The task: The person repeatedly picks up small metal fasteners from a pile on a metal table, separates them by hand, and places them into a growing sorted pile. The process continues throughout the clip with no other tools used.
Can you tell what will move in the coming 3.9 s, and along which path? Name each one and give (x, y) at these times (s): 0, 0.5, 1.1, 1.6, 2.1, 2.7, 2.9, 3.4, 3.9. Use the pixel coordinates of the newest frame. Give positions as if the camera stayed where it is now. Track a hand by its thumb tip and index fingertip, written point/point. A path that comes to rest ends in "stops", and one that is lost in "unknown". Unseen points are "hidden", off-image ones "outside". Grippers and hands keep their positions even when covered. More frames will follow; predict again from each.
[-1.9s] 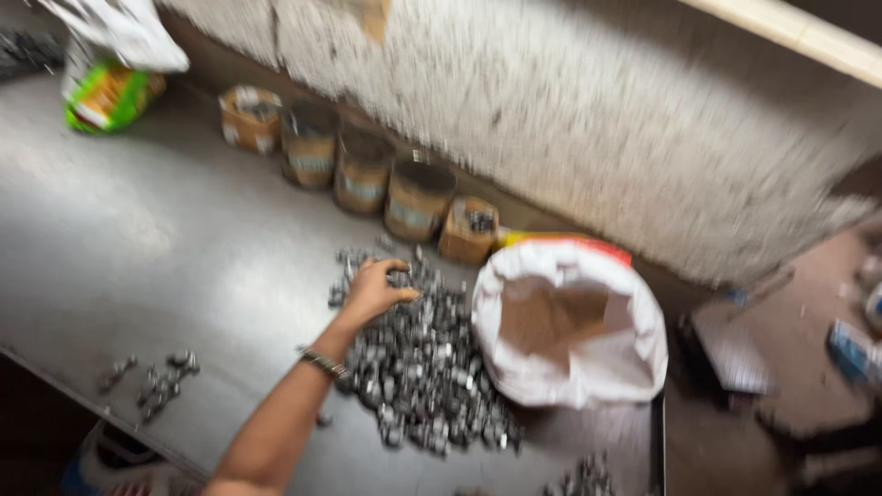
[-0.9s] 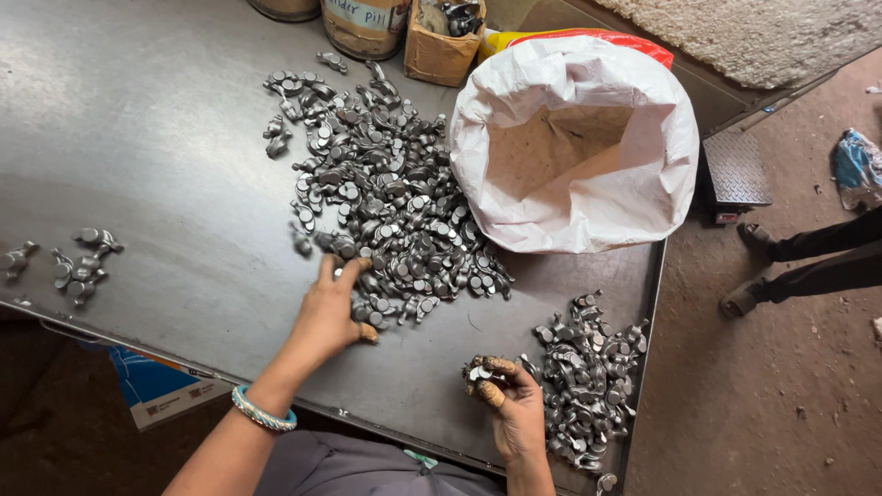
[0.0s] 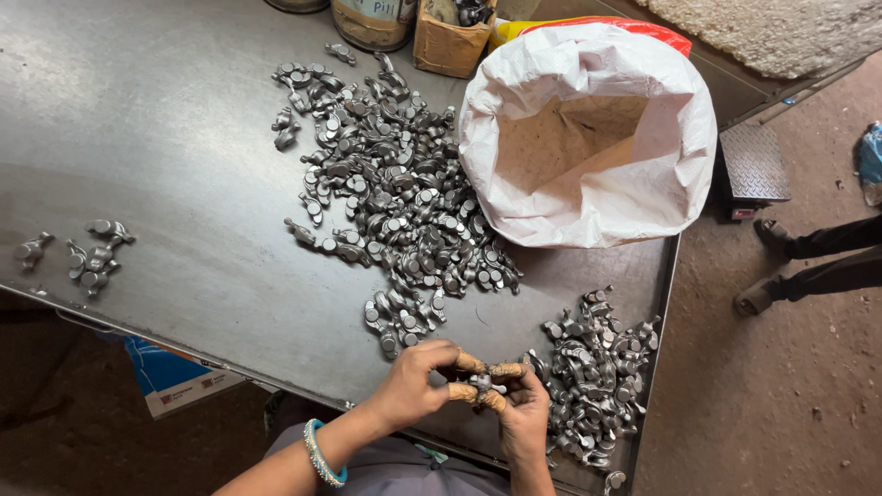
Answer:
small metal fastener: (481, 383) (472, 374) (452, 368) (462, 375) hidden hidden hidden hidden hidden
handful of metal fasteners: (401, 318) (401, 318) (401, 318) (401, 318) (401, 318) (404, 319) (409, 319) (444, 338) (435, 338)
small metal fastener: hidden hidden hidden hidden hidden (458, 349) (448, 355) (480, 355) (632, 363)
left hand: (471, 392)/(474, 364) (452, 379)/(456, 360) (449, 388)/(440, 347) (446, 384)/(435, 361) (386, 357)/(373, 285) (402, 355)/(383, 287) (402, 355)/(386, 290) (455, 372)/(447, 331) (444, 369)/(427, 321)
right hand: (488, 393)/(496, 371) (487, 390)/(499, 366) (478, 369)/(487, 347) (486, 372)/(488, 362) (547, 345)/(558, 338) (454, 363)/(461, 330) (450, 360)/(451, 340) (498, 359)/(504, 349) (613, 349)/(622, 345)

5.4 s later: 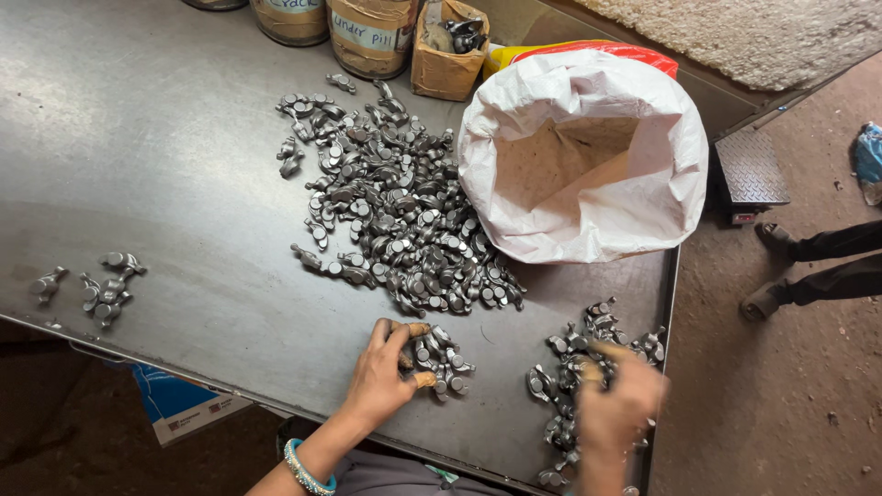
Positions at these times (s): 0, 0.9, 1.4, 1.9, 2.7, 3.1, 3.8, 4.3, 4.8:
small metal fastener: hidden (466, 365) (645, 360) hidden hidden hidden hidden hidden hidden
small metal fastener: hidden hidden hidden hidden (500, 371) (494, 375) (464, 382) (456, 394) (452, 386)
left hand: (433, 377)/(424, 330) (450, 354)/(449, 355) (432, 357)/(419, 322) (426, 387)/(412, 329) (473, 388)/(463, 355) (468, 384)/(467, 366) (474, 405)/(452, 361) (468, 404)/(440, 383) (457, 397)/(439, 378)
right hand: (578, 366)/(592, 350) (495, 370)/(488, 363) (630, 355)/(642, 352) (447, 360)/(440, 328) (516, 382)/(527, 352) (509, 381)/(515, 358) (474, 369)/(476, 343) (468, 372)/(469, 353) (468, 386)/(471, 370)

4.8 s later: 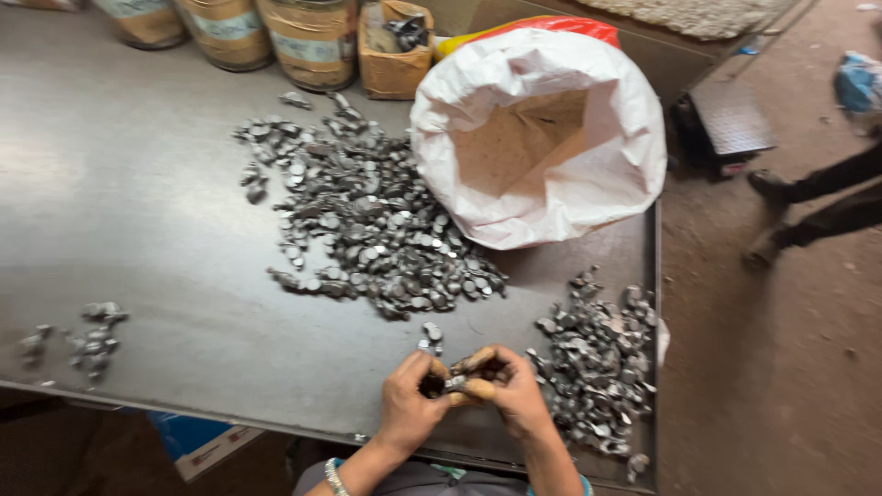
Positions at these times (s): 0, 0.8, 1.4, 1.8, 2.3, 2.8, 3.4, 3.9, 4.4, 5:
handful of metal fasteners: hidden (435, 355) (438, 353) (437, 354) (439, 356) (431, 375) hidden hidden hidden hidden
small metal fastener: hidden (463, 383) (507, 360) (510, 364) (627, 342) hidden hidden hidden hidden hidden
small metal fastener: hidden hidden hidden hidden hidden (452, 326) (475, 353) (645, 328) hidden hidden
small metal fastener: hidden hidden hidden hidden hidden hidden hidden (448, 381) (451, 374) (498, 361)
small metal fastener: hidden hidden hidden hidden hidden hidden hidden (402, 348) (403, 350) (433, 356)
left hand: (461, 392)/(442, 375) (439, 396)/(421, 326) (450, 391)/(436, 328) (450, 391)/(436, 328) (452, 393)/(439, 347) (435, 392)/(428, 356) (452, 371)/(444, 343) (421, 353)/(413, 329) (418, 367)/(409, 335) (448, 377)/(434, 347)
right hand: (472, 379)/(473, 363) (460, 399)/(469, 365) (517, 370)/(525, 331) (519, 373)/(525, 334) (615, 339)/(620, 318) (449, 334)/(451, 312) (482, 363)/(492, 339) (620, 320)/(647, 314) (448, 389)/(456, 366) (513, 369)/(517, 335)

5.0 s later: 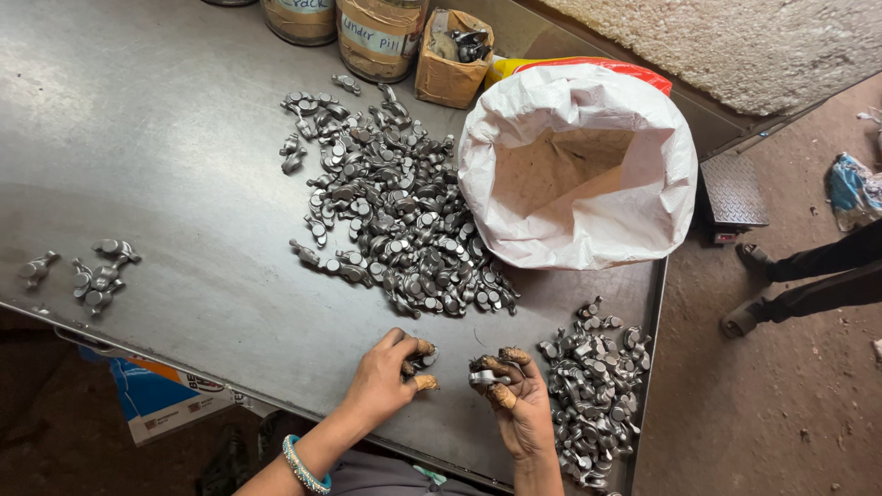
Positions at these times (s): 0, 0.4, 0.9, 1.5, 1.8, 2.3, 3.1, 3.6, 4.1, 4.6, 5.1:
small metal fastener: (487, 376) (517, 365) hidden hidden hidden hidden hidden hidden hidden hidden hidden
small metal fastener: hidden hidden hidden (482, 397) (486, 405) (470, 396) (468, 398) (615, 364) hidden hidden hidden
handful of metal fasteners: hidden hidden (397, 294) (399, 310) (415, 329) (420, 337) (420, 337) (425, 344) (430, 340) (433, 333) (425, 332)
small metal fastener: hidden hidden hidden hidden hidden hidden hidden hidden (471, 324) (478, 380) (477, 391)
left hand: (434, 383)/(426, 351) (419, 352)/(411, 301) (406, 335)/(404, 272) (405, 339)/(403, 286) (416, 359)/(413, 308) (451, 411)/(453, 374) (453, 405)/(454, 379) (435, 383)/(421, 312) (430, 373)/(419, 311) (434, 359)/(422, 306) (459, 398)/(459, 383)
right hand: (498, 387)/(507, 354) (530, 377)/(538, 357) (474, 337)/(473, 312) (480, 372)/(493, 357) (502, 410)/(501, 378) (480, 392)/(489, 378) (483, 402)/(492, 381) (590, 351)/(603, 338) (460, 329)/(470, 307) (476, 394)/(488, 361) (477, 411)/(496, 378)

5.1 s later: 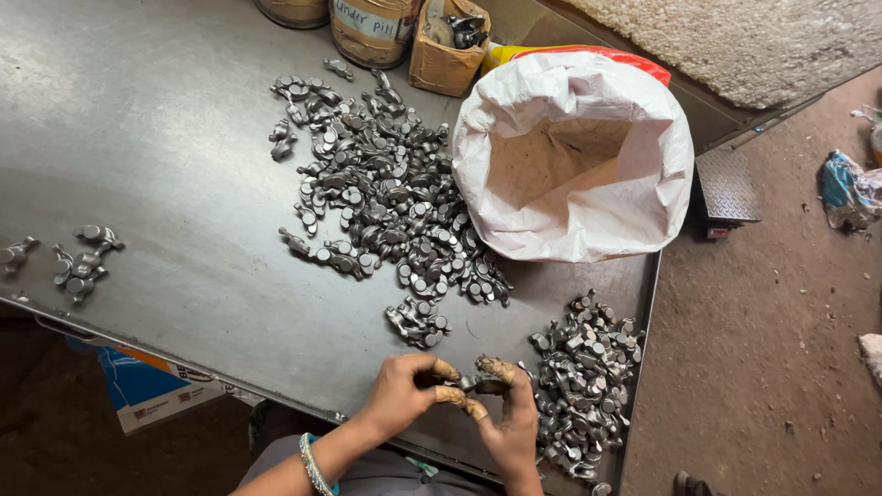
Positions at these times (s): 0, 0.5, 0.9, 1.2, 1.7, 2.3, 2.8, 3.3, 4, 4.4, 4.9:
small metal fastener: (469, 383) (456, 384) (613, 381) hidden hidden hidden hidden hidden hidden hidden hidden
small metal fastener: hidden hidden hidden hidden (468, 367) (474, 368) (469, 371) (604, 370) hidden hidden hidden
small metal fastener: hidden hidden hidden hidden (443, 357) (443, 357) (443, 357) (443, 357) (486, 373) (492, 383) (487, 382)
left hand: (451, 389)/(451, 375) (455, 396)/(448, 372) (418, 363)/(405, 298) (410, 360)/(404, 305) (419, 357)/(411, 309) (466, 392)/(453, 359) (451, 377)/(451, 359) (408, 340)/(396, 307) (409, 345)/(408, 312) stops
right hand: (468, 403)/(488, 370) (470, 400)/(479, 378) (596, 365)/(608, 357) (446, 334)/(444, 315) (475, 367)/(488, 353) (497, 371)/(511, 361) (498, 376)/(510, 367) (576, 358)/(592, 351) (505, 377)/(504, 350) (503, 392)/(511, 358) (498, 392)/(505, 360)

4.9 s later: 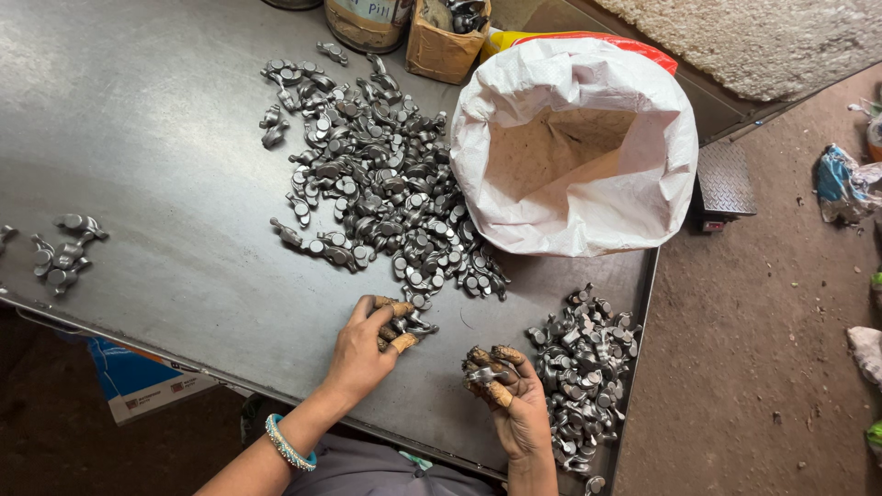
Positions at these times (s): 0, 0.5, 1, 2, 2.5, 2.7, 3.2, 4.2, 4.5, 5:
small metal fastener: (482, 375) (485, 378) (602, 373) hidden hidden hidden hidden hidden hidden hidden
left hand: (406, 341)/(407, 307) (407, 342)/(408, 308) (412, 341)/(409, 308) (402, 334)/(408, 308) (435, 373)/(435, 348) (432, 372)/(431, 354) (428, 373)/(427, 361) (433, 362)/(441, 371) (431, 364)/(435, 371) (424, 348)/(434, 367)
right hand: (494, 384)/(501, 353) (490, 389)/(505, 361) (594, 380)/(601, 357) (453, 373)/(458, 344) (478, 380)/(492, 346) (477, 381)/(488, 350) (473, 373)/(478, 348) (479, 363)/(471, 355) (465, 376)/(470, 356) (466, 377)/(472, 356)

